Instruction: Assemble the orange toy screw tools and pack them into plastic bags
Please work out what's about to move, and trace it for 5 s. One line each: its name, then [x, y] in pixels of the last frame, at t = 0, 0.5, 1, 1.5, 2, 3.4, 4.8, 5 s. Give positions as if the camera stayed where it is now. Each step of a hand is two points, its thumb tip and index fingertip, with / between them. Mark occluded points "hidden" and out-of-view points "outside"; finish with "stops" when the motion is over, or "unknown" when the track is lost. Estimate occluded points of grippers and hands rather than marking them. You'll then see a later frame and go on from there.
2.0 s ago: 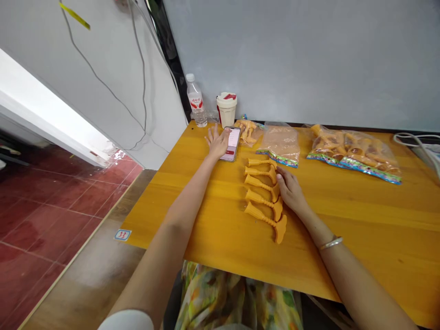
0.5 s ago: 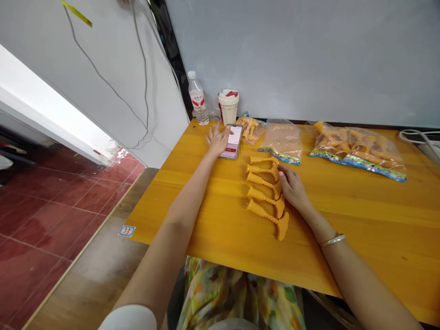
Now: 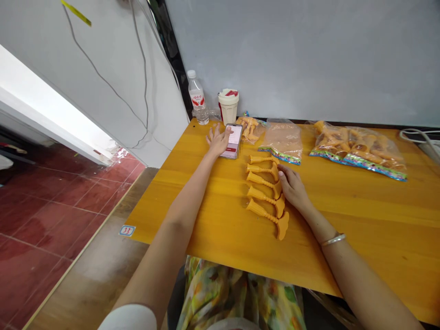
left hand: [229, 127]/[233, 133] [229, 126]/[234, 136] [228, 126]/[233, 135] [229, 130]/[235, 138] [230, 130]/[234, 136] [248, 167]/[252, 168] [252, 171]/[255, 168] [255, 173]/[257, 169]
right hand: [279, 173]/[276, 165] [279, 173]/[275, 165] [280, 173]/[275, 165] [280, 172]/[275, 165] [280, 172]/[275, 165] [281, 172]/[276, 165] [285, 170]/[277, 165] [294, 166]/[284, 163]

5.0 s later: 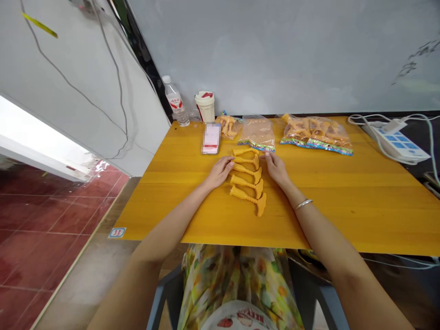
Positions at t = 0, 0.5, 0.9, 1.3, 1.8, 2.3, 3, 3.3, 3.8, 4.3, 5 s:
clear plastic bag with colorful header: [258, 132] [258, 132] [258, 132] [258, 132] [258, 132] [260, 132] [197, 183] [194, 188] [199, 195] stops
left hand: [233, 162]/[236, 160] [234, 162]/[236, 158] [241, 173]/[240, 160] [249, 150]/[248, 141] [233, 125]/[236, 130] [248, 140]/[245, 126] [174, 167]/[177, 165] [166, 164]/[169, 156] [209, 202]/[211, 183] [213, 205]/[214, 183] unknown
right hand: [265, 153]/[259, 152] [265, 152]/[258, 154] [256, 160]/[255, 154] [254, 164]/[253, 157] [256, 162]/[253, 157] [259, 159]/[255, 157] [260, 157]/[256, 157] [261, 157]/[257, 157] [272, 160]/[268, 157] [271, 194]/[265, 188] [271, 196]/[265, 191]

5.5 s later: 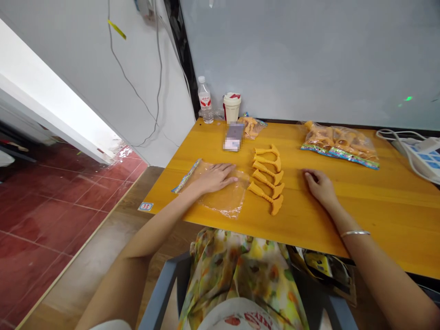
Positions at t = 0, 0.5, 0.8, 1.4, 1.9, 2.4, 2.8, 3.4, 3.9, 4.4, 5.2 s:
clear plastic bag with colorful header: [214, 189] [223, 180] stops
left hand: [237, 178]/[236, 166] [236, 155]/[229, 143] [240, 152]/[235, 143] [233, 151]/[228, 142] [234, 151]/[228, 142] [238, 132]/[234, 126] [230, 126]/[234, 128] [231, 128]/[234, 130] [237, 134]/[240, 137] [231, 129]/[235, 131] [215, 132]/[224, 137]
right hand: [306, 174]/[301, 172] [309, 161]/[306, 159] stops

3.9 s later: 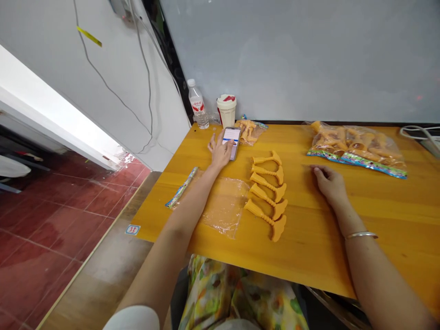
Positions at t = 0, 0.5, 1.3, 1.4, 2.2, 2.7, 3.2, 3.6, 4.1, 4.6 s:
clear plastic bag with colorful header: [214, 202] [214, 202] [214, 202] [214, 202] [214, 202] [214, 202] [196, 218] [195, 199] [191, 219] [191, 223]
left hand: [231, 141]/[236, 144] [224, 137]/[230, 138] [207, 140]/[218, 144] [203, 139]/[215, 145] [203, 147]/[209, 150] [210, 147]/[213, 149] [224, 199]/[228, 184] [224, 179]/[213, 161] [233, 189]/[219, 165] [235, 197]/[231, 172]

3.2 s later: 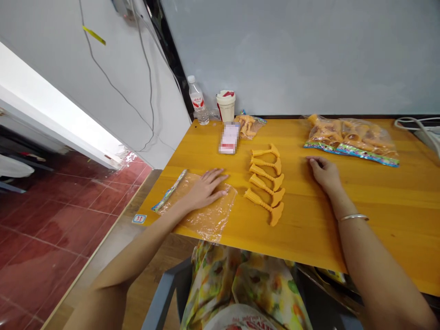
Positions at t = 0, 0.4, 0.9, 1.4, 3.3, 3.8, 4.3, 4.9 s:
clear plastic bag with colorful header: [199, 204] [197, 190] [195, 207] [194, 210] [210, 216] [227, 216] [227, 213] [227, 211]
orange toy hammer: [265, 204] [265, 204] [265, 204] [265, 204] hidden [212, 228] [212, 225] [209, 220]
left hand: [225, 189]/[229, 175] [224, 171]/[214, 154] [233, 179]/[219, 157] [235, 185]/[231, 163] [255, 236]/[267, 213] [234, 195]/[239, 184] [236, 195]/[235, 192] [231, 189]/[230, 186]

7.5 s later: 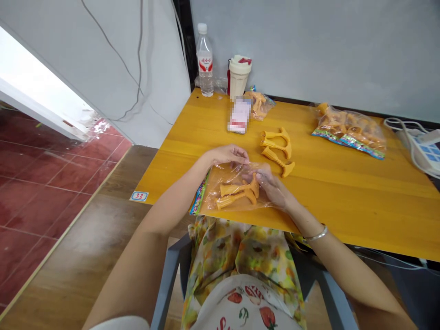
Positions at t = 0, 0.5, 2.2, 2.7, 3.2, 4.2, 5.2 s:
clear plastic bag with colorful header: [232, 188] [236, 192] [235, 191] [236, 190] [237, 192] [241, 192] [243, 189]
orange toy hammer: [238, 196] [238, 202] hidden [235, 204] stops
orange toy hammer: [241, 188] [241, 187] hidden [226, 186] [230, 185] stops
orange toy hammer: [279, 160] [279, 160] [279, 160] [279, 160] [279, 160] [279, 161] [298, 175]

